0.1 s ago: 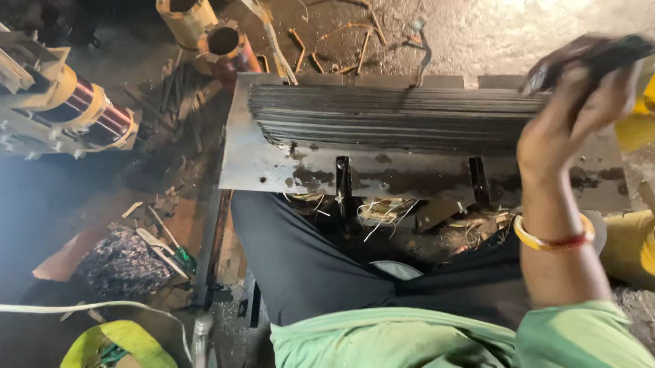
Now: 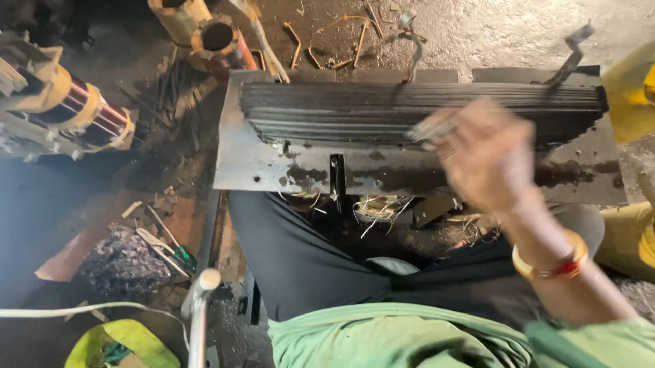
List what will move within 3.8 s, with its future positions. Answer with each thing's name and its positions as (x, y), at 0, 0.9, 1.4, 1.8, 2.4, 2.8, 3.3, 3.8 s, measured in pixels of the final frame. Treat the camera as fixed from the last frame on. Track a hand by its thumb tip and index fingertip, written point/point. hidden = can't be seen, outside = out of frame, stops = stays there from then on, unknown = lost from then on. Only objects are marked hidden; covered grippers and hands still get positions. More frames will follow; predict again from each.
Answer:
metal hammer: (200, 322) (640, 73) (506, 91) (507, 81) (477, 142) (458, 132) (444, 113) (309, 83)
flat metal blade strip: (438, 127) (420, 179) stops
left hand: (300, 351)/(281, 342) (380, 141)/(367, 81) (380, 139)/(363, 91) (375, 133)/(364, 93) (374, 130)/(365, 93) (374, 129)/(365, 95) (349, 135)/(336, 100) (265, 199)/(252, 178)
right hand: (441, 133)/(441, 118) (567, 139)/(589, 118) (494, 132)/(517, 73) (493, 125)/(513, 65) (493, 179)/(493, 127) (469, 168)/(465, 118) (450, 145)/(453, 100) (313, 112)/(306, 74)

